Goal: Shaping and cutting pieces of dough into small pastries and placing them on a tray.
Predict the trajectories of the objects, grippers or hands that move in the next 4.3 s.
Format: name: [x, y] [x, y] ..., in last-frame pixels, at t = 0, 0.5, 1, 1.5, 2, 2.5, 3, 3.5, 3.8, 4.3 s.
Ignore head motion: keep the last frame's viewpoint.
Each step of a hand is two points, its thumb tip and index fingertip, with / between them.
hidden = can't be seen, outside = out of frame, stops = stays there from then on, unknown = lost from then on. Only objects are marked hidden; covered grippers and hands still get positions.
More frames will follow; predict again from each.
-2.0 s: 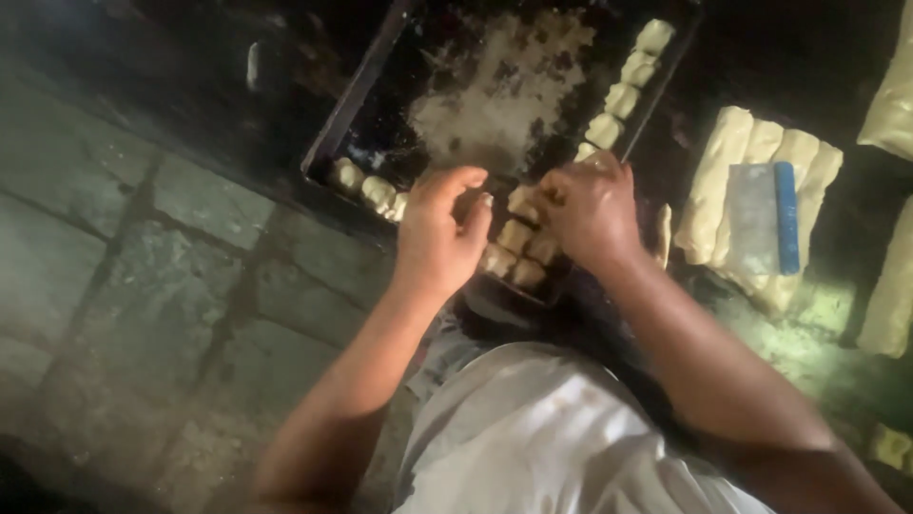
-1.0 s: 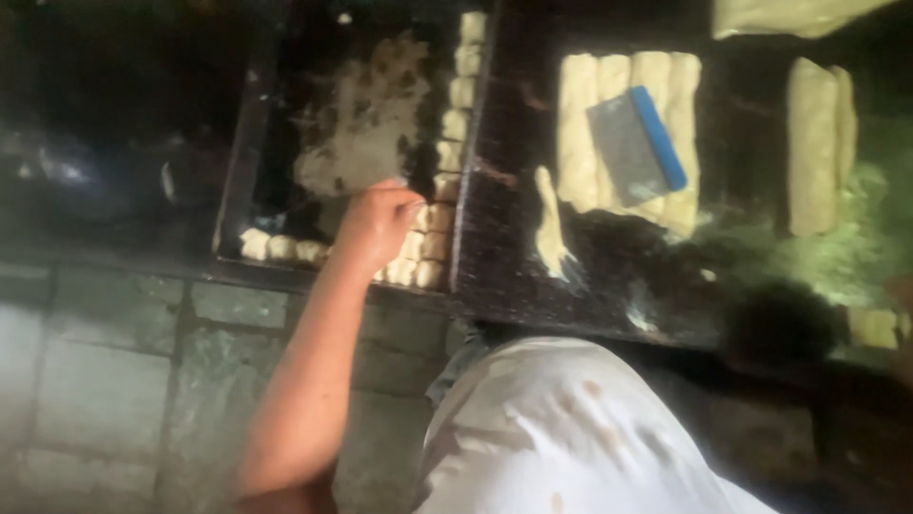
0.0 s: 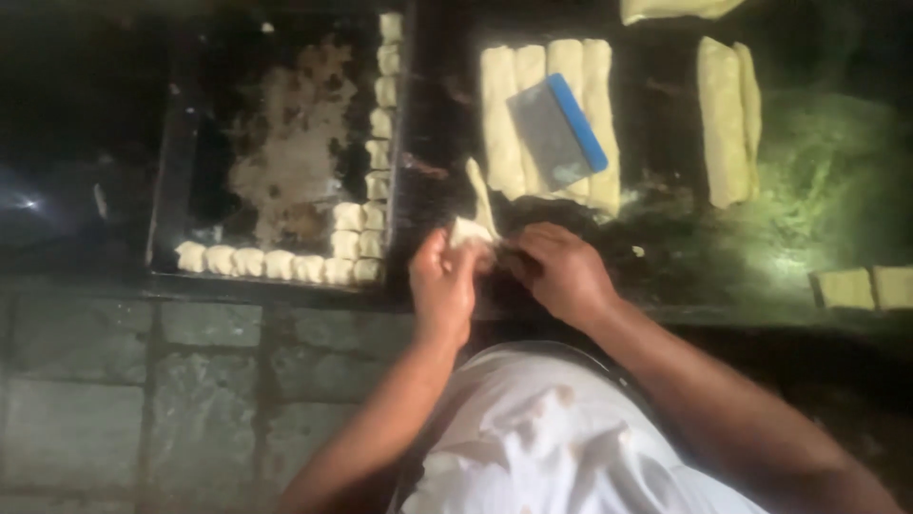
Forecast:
small dough piece: [468, 234] [477, 194] [536, 240] [568, 277] [583, 272] [474, 262] [352, 217] [348, 206] [346, 201] hidden
left hand: [480, 242]/[479, 237] [483, 203]/[483, 189] [557, 267]/[562, 251] [562, 263]/[576, 257] [578, 298]/[561, 264] [482, 267]/[494, 253] [327, 231]/[305, 193] [344, 205]/[349, 186] [347, 199]/[354, 186] [337, 185]/[348, 184]
right hand: [515, 258]/[511, 239] [514, 286]/[509, 277] [548, 234]/[547, 217] [581, 298]/[580, 278] [595, 267]/[590, 252] [505, 288]/[501, 272] [372, 214]/[369, 208] [423, 171]/[409, 156] [544, 225]/[542, 211] [902, 289]/[887, 280]

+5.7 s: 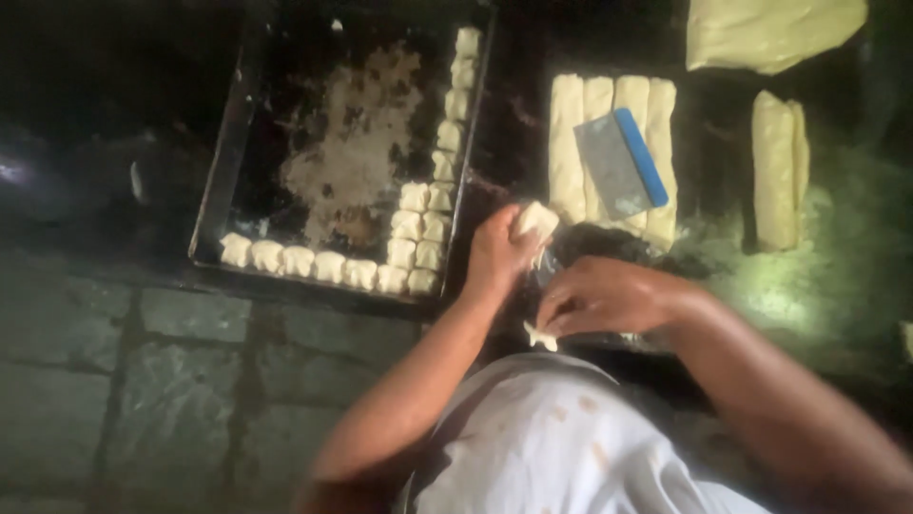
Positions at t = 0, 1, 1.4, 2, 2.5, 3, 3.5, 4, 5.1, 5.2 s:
small dough piece: [535, 221] [649, 285] [637, 290] [510, 222] [418, 173] [415, 174] [411, 166] [408, 158] stops
small dough piece: [907, 340] [907, 340] [907, 340] hidden hidden hidden outside [723, 366] [540, 283] [527, 279]
left hand: [541, 227]/[541, 213] [659, 304]/[661, 296] [645, 308]/[652, 282] [529, 280]/[521, 249] [381, 205]/[371, 180] [410, 173]/[419, 160] [450, 137]/[449, 122] [741, 374]/[754, 336] [543, 298]/[525, 301] [527, 296]/[510, 301]
right hand: [553, 322]/[550, 319] [677, 280]/[669, 264] [658, 298]/[671, 289] [543, 278]/[527, 247] [432, 153]/[443, 159] [589, 218]/[582, 202] outside [776, 373]/[776, 349] [692, 355]/[671, 338] [633, 301]/[618, 266]

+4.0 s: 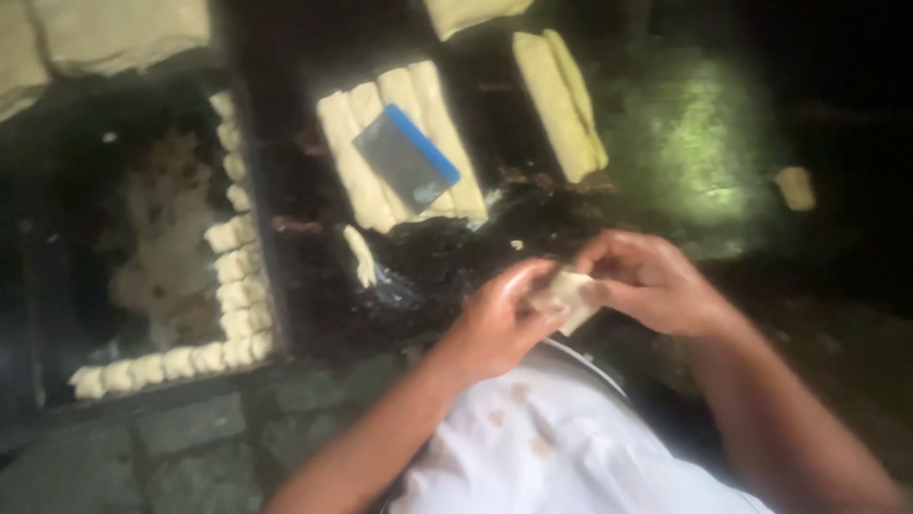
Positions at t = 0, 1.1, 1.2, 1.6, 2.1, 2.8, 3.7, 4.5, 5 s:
small dough piece: [572, 298] [384, 302] [369, 304] [400, 288] [384, 281] [355, 278] [214, 215] stops
small dough piece: [795, 188] hidden hidden hidden hidden hidden hidden [708, 194] [708, 246]
left hand: [552, 308]/[554, 269] [375, 318]/[363, 328] [358, 324]/[348, 334] [391, 314]/[369, 290] [384, 290]/[394, 277] [347, 286]/[351, 270] [174, 255]/[156, 234] [180, 187]/[176, 188] [343, 285]/[343, 269]
right hand: [595, 289]/[588, 268] [473, 320]/[453, 313] [437, 288]/[417, 263] [397, 279]/[391, 267] [402, 314]/[387, 312] [391, 311]/[367, 284] [234, 193]/[221, 180] [724, 194]/[705, 162] [723, 252]/[718, 237]

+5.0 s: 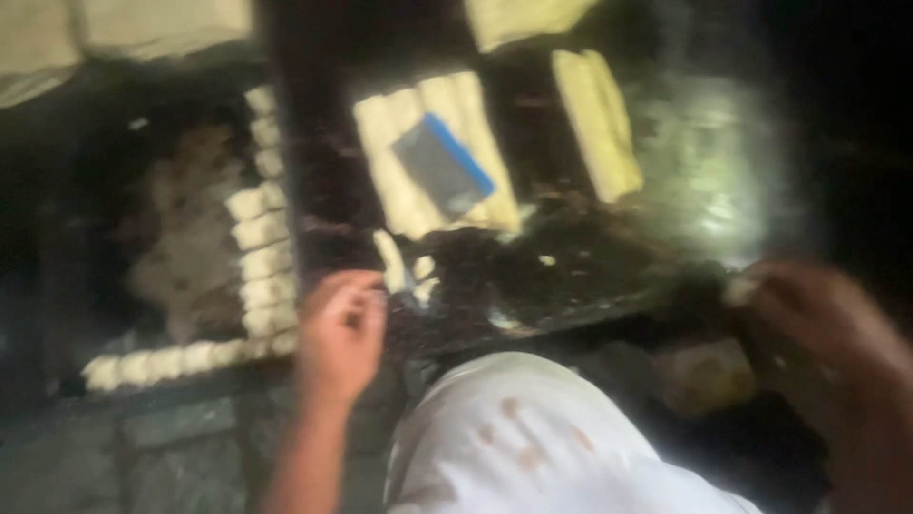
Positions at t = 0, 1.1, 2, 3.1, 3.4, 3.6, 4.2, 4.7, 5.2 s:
small dough piece: [740, 290] [379, 240] [428, 258] [490, 273] [496, 271] [486, 272] [393, 279] [277, 166] [282, 166]
thin dough scrap: [389, 261] [375, 274] [442, 323] hidden hidden hidden hidden hidden hidden
left hand: [377, 295]/[378, 280] [340, 262]/[328, 234] [412, 276]/[416, 265] [455, 307]/[457, 297] [471, 317]/[455, 312] [462, 311]/[456, 276] [330, 308]/[329, 286] [161, 273]/[133, 242] [210, 181]/[206, 172]
right hand: [749, 295]/[744, 279] [403, 287]/[391, 282] [463, 341]/[464, 334] [482, 302]/[478, 295] [493, 294]/[480, 279] [474, 288]/[476, 263] [332, 287]/[306, 268] [194, 179]/[198, 171] [327, 132]/[323, 122]

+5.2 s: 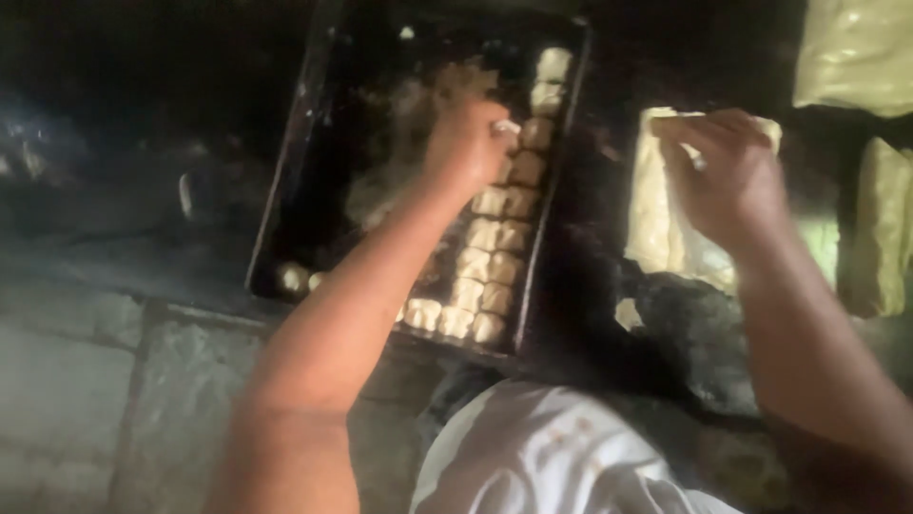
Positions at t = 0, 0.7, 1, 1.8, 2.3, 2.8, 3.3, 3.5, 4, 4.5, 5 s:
dough scraper with blue handle: [707, 213] [716, 214] [738, 135] [738, 135] [738, 135] [738, 135] [738, 135] [738, 135] [738, 135] [738, 135] [837, 176]
small dough piece: [506, 131] [591, 132] [632, 132] stops
long dough strip: hidden hidden hidden [783, 332] outside [907, 326] outside outside [908, 345] [901, 336] [901, 336]
left hand: [505, 130]/[503, 119] [541, 169]/[524, 131] [497, 278]/[491, 247] [739, 284]/[788, 279] [839, 322]/[804, 319] [825, 303]/[810, 313] [789, 315]/[779, 322] [775, 316]/[760, 329] [757, 308]/[739, 308] [695, 322]/[694, 299] [719, 321]/[716, 298]
right hand: [671, 138]/[663, 125] [661, 158]/[690, 125] unknown

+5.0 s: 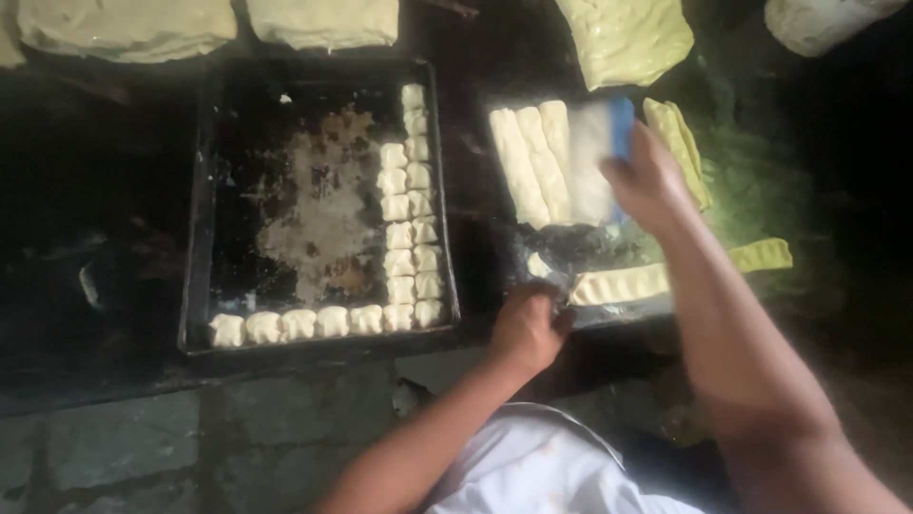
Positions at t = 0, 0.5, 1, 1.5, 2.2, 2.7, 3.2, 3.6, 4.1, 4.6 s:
dough scraper with blue handle: [602, 157] [640, 276] [735, 273] [815, 228] [523, 181] stops
small dough piece: hidden hidden [579, 309] [586, 298] [491, 285] [533, 285] [579, 300] [605, 318] [598, 312] [498, 301]
left hand: [570, 313]/[561, 292] [580, 279]/[587, 264] [570, 283]/[565, 273] [575, 287]/[590, 257] [491, 293]/[485, 283] [536, 306]/[542, 291] [561, 285]/[571, 278] [622, 323]/[616, 323] [594, 327]/[595, 302] [491, 310]/[473, 274]
right hand: [602, 166]/[612, 142] [660, 291]/[668, 269] [729, 276]/[735, 261] [798, 217]/[808, 199] [550, 283]/[543, 265] [543, 298]/[545, 282] [579, 326]/[587, 295] [614, 305]/[607, 291] [619, 340]/[626, 319] [514, 298]/[498, 284]

